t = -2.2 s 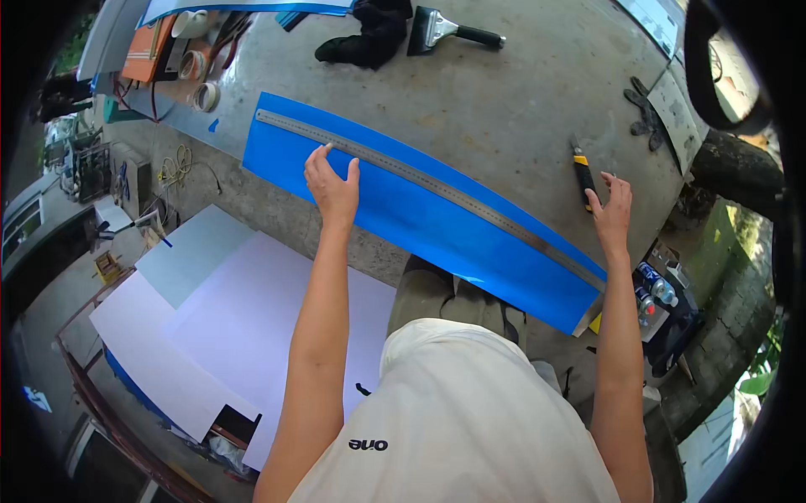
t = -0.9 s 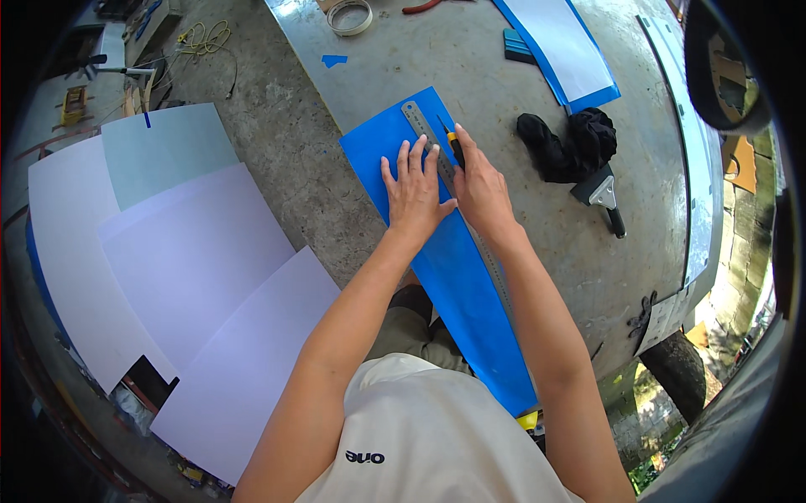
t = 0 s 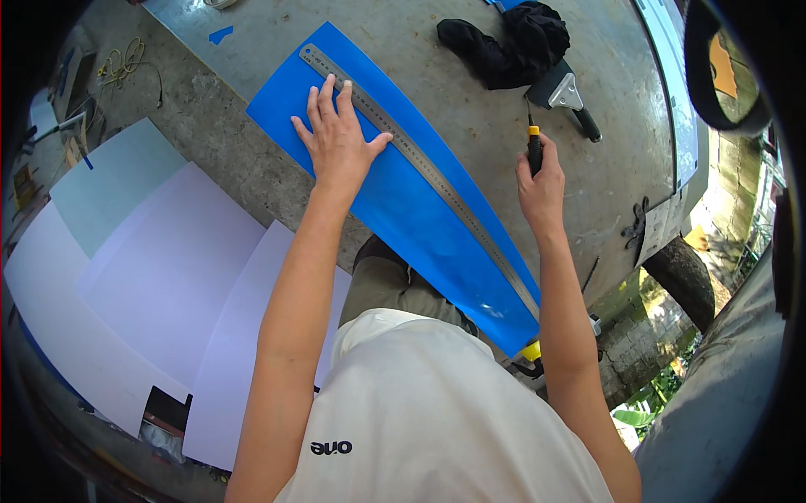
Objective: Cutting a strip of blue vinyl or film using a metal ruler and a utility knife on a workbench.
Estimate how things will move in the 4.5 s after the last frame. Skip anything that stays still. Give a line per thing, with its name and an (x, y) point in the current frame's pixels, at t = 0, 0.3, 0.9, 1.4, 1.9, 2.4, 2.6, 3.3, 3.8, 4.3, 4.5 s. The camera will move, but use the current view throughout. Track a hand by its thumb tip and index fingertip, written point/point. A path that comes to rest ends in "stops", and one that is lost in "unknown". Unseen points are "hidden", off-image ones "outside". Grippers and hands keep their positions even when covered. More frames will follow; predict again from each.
yellow and black utility knife: (534, 148) (520, 230) (508, 232) (506, 231) (506, 231) (503, 228) (495, 222) (488, 209) stops
long metal ruler: (443, 189) (441, 187) (447, 197) (445, 196) (439, 193) (447, 199) (446, 204) (443, 206) stops
left hand: (384, 137)/(347, 85) (378, 133)/(341, 82) (374, 131)/(336, 78) (370, 129)/(331, 76) unknown
right hand: (523, 154)/(536, 134) (509, 229)/(520, 224) (492, 239)/(510, 231) (490, 239)/(509, 229) (492, 239)/(510, 227) (490, 238)/(509, 226) (485, 233)/(506, 222) (480, 227)/(497, 216) stops

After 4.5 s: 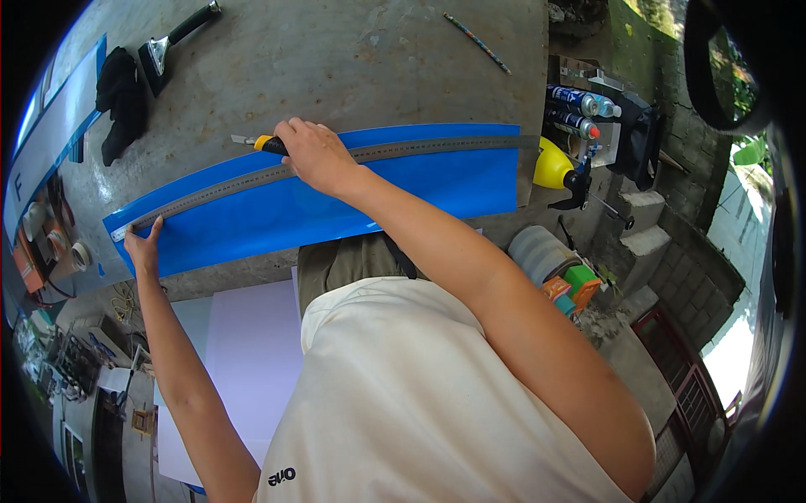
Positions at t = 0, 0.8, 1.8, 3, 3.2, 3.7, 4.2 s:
yellow and black utility knife: (271, 145) (488, 128) (459, 115) (137, 213) stops
long metal ruler: (277, 174) (311, 165) (292, 169) (205, 197) stops
left hand: (160, 216)/(133, 222) (155, 220)/(130, 225) (171, 214)/(135, 222) (175, 209)/(147, 214) stops
right hand: (287, 157)/(285, 137) (469, 138)/(487, 124) (450, 124)/(455, 103) (149, 212)/(130, 207) stops

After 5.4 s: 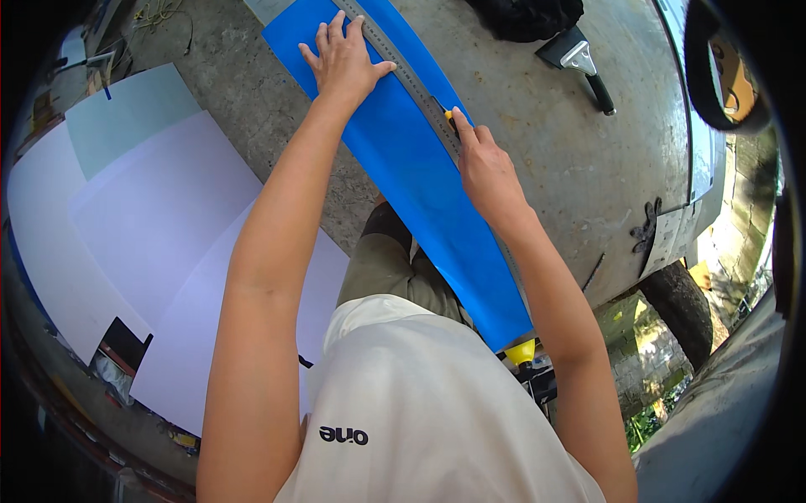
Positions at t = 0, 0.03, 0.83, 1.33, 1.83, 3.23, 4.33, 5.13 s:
yellow and black utility knife: (453, 123) (453, 124) (454, 118) (496, 200) (504, 216) (518, 264) (527, 293) (538, 328)
long metal ruler: (441, 127) (442, 129) (483, 205) (471, 176) (474, 184) (474, 195) (478, 210) (483, 225)
left hand: (388, 68)/(358, 20) (388, 67)/(357, 21) (446, 137)/(411, 76) (442, 136)/(404, 74) (457, 165)/(436, 114) (484, 275)/(501, 257) (486, 304)/(511, 286) (478, 305)/(509, 284)
right hand: (469, 156)/(460, 114) (469, 155)/(460, 114) (465, 145)/(461, 106) (507, 225)/(502, 189) (512, 243)/(510, 207) (526, 288)/(526, 259) (531, 312)/(534, 288) (542, 345)/(544, 322)

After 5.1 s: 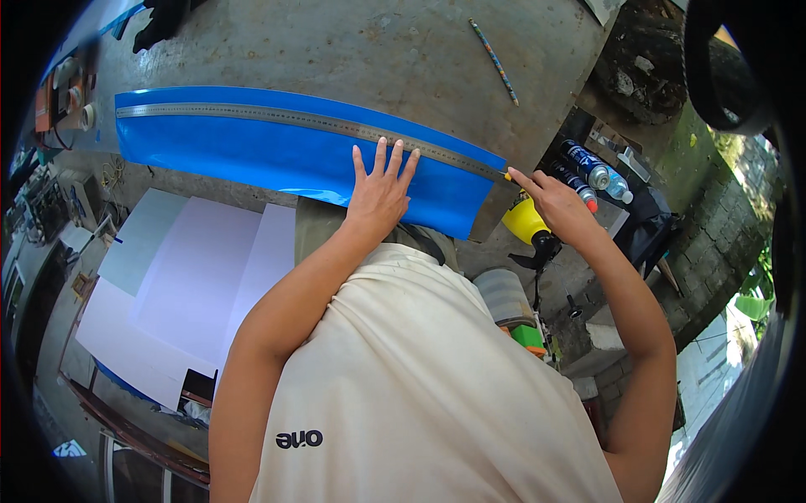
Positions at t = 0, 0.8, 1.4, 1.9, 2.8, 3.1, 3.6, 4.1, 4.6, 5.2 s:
yellow and black utility knife: (514, 181) (509, 172) (494, 165) (497, 221) (491, 280) (498, 276) (469, 256) (443, 258) (434, 249) (476, 207)
long metal ruler: (320, 122) (311, 121) (291, 106) (284, 119) (254, 141) (241, 146) (237, 155) (230, 149) (228, 142) (251, 137)
long blue vinyl sheet: (312, 147) (312, 147) (292, 128) (305, 107) (306, 74) stops
left hand: (405, 198)/(417, 152) (389, 187)/(391, 149) (269, 176)/(243, 167) (265, 155)/(259, 144) (189, 106)/(198, 99) (176, 117)/(177, 106) (188, 129)/(186, 123) (181, 119)/(182, 116) (175, 110)/(177, 105) (190, 124)/(188, 120)
right hand: (540, 201)/(514, 169) (508, 185)/(510, 163) (496, 182)/(500, 162) (497, 235)/(496, 212) (481, 288)/(483, 271) (485, 279)/(491, 268) (459, 259)/(463, 249) (436, 262)/(439, 251) (427, 253)/(431, 243) (467, 207)/(470, 199)

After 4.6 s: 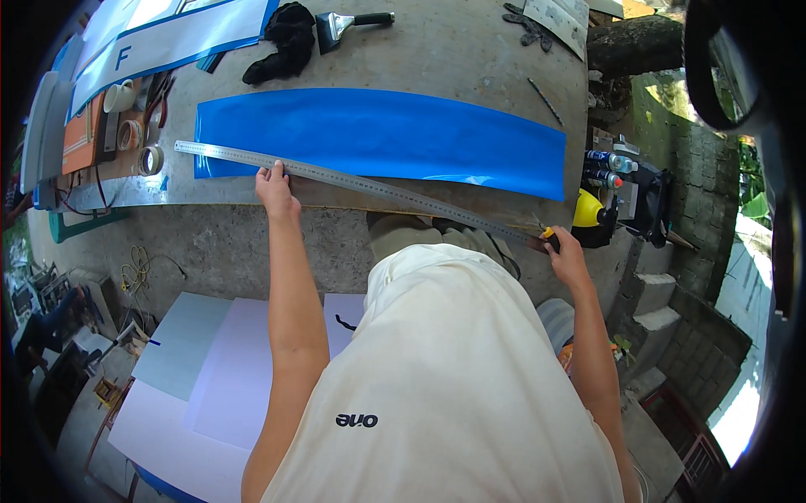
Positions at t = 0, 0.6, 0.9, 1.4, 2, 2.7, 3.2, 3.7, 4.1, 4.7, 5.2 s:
yellow and black utility knife: (552, 239) (559, 207) (552, 193) (562, 195) (566, 201) (565, 201) (568, 199) (574, 200) stops
long metal ruler: (360, 184) (376, 182) (386, 177) (413, 181) (416, 184) (423, 183) (408, 185) (394, 184) stops
left hand: (275, 162)/(270, 161) (294, 177)/(283, 178) (295, 174)/(287, 180) (340, 178)/(314, 162) (347, 183)/(319, 169) (344, 183)/(316, 170) (348, 185)/(313, 172) (327, 183)/(293, 173) (325, 183)/(300, 170) stops
right hand: (547, 245)/(548, 236) (553, 210)/(553, 203) (546, 196)/(546, 187) (553, 199)/(557, 188) (551, 206)/(561, 197) (550, 206)/(559, 197) (554, 203)/(561, 198) (562, 204)/(569, 198) stops

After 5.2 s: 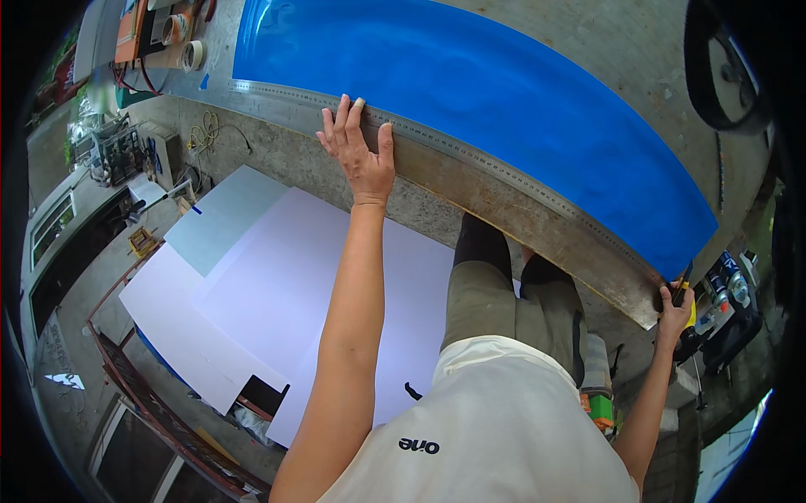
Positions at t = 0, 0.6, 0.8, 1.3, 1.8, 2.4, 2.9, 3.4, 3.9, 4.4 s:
long metal ruler: (480, 158) (480, 158) (474, 158) (503, 175) (508, 177) (496, 171) (484, 160) (480, 157) (473, 156) (507, 174)
left hand: (391, 124)/(362, 101) (390, 124)/(362, 100) (388, 122)/(360, 98) (374, 122)/(348, 97) (371, 121)/(345, 97) (376, 122)/(346, 98) (386, 123)/(359, 100) (386, 124)/(359, 98) (385, 122)/(357, 96) (373, 120)/(343, 95)

